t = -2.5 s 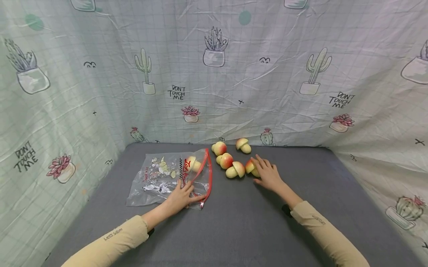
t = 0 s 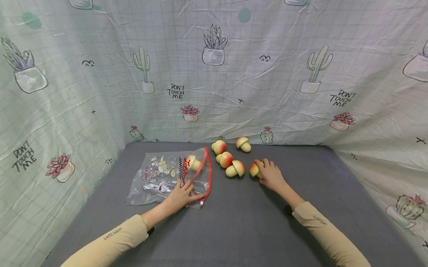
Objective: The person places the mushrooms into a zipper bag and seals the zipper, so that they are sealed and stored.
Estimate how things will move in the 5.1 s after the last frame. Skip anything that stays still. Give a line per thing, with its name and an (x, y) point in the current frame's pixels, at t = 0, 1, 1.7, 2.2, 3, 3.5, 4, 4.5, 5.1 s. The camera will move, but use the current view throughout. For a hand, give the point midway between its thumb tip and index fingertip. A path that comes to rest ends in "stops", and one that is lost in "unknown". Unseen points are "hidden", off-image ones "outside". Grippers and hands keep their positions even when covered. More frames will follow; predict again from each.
yellow and red toy mushroom: (257, 169) (251, 173) (242, 175) (234, 175) (223, 176) (214, 177) (212, 175) stops
right hand: (256, 170) (251, 173) (241, 174) (233, 175) (223, 177) (214, 177) stops

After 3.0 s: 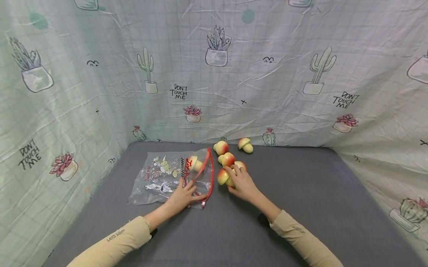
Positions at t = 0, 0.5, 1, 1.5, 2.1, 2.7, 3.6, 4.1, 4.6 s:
yellow and red toy mushroom: (225, 177) (216, 178) (214, 175) (214, 175) (213, 174) (213, 176) (211, 175) (209, 173) (207, 172)
right hand: (225, 177) (216, 178) (215, 175) (214, 175) (214, 176) (215, 180) (215, 185) (213, 184) (211, 184)

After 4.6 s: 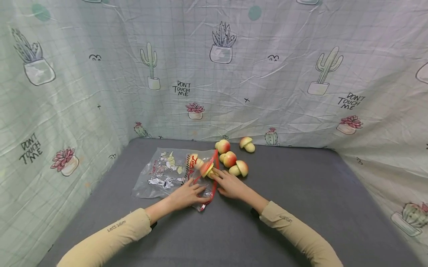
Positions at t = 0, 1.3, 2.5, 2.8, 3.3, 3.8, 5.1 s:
yellow and red toy mushroom: (209, 171) (208, 170) (207, 168) (206, 168) (204, 167) (202, 169) (194, 169)

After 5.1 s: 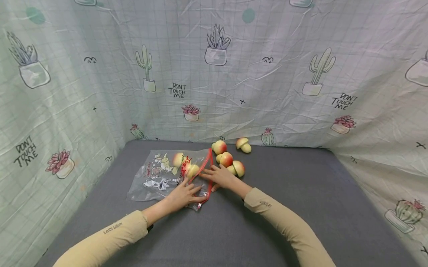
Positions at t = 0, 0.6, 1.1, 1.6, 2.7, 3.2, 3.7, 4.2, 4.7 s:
right hand: (203, 184) (205, 185) (206, 185) (208, 183) (228, 172) (230, 171) (229, 172) (229, 174) (229, 178)

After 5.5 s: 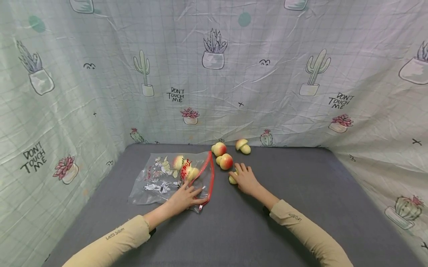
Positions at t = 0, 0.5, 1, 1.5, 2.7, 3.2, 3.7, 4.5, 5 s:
yellow and red toy mushroom: (235, 177) (235, 177) (233, 176) (231, 176) (224, 177) (221, 179) (219, 175) (215, 175) (212, 175)
right hand: (233, 178) (233, 177) (230, 177) (226, 178) (223, 179) (222, 179) (221, 175) (216, 175) (212, 176)

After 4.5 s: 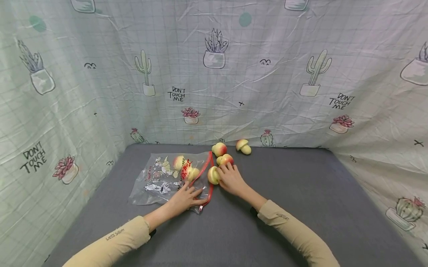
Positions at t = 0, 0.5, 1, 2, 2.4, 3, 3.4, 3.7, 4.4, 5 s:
yellow and red toy mushroom: (215, 175) (212, 175) (211, 174) (208, 174) (209, 175) (206, 172) stops
right hand: (217, 175) (213, 176) (211, 176) (211, 179) (212, 181) (209, 182) (208, 181) (207, 180) (210, 184) (211, 185)

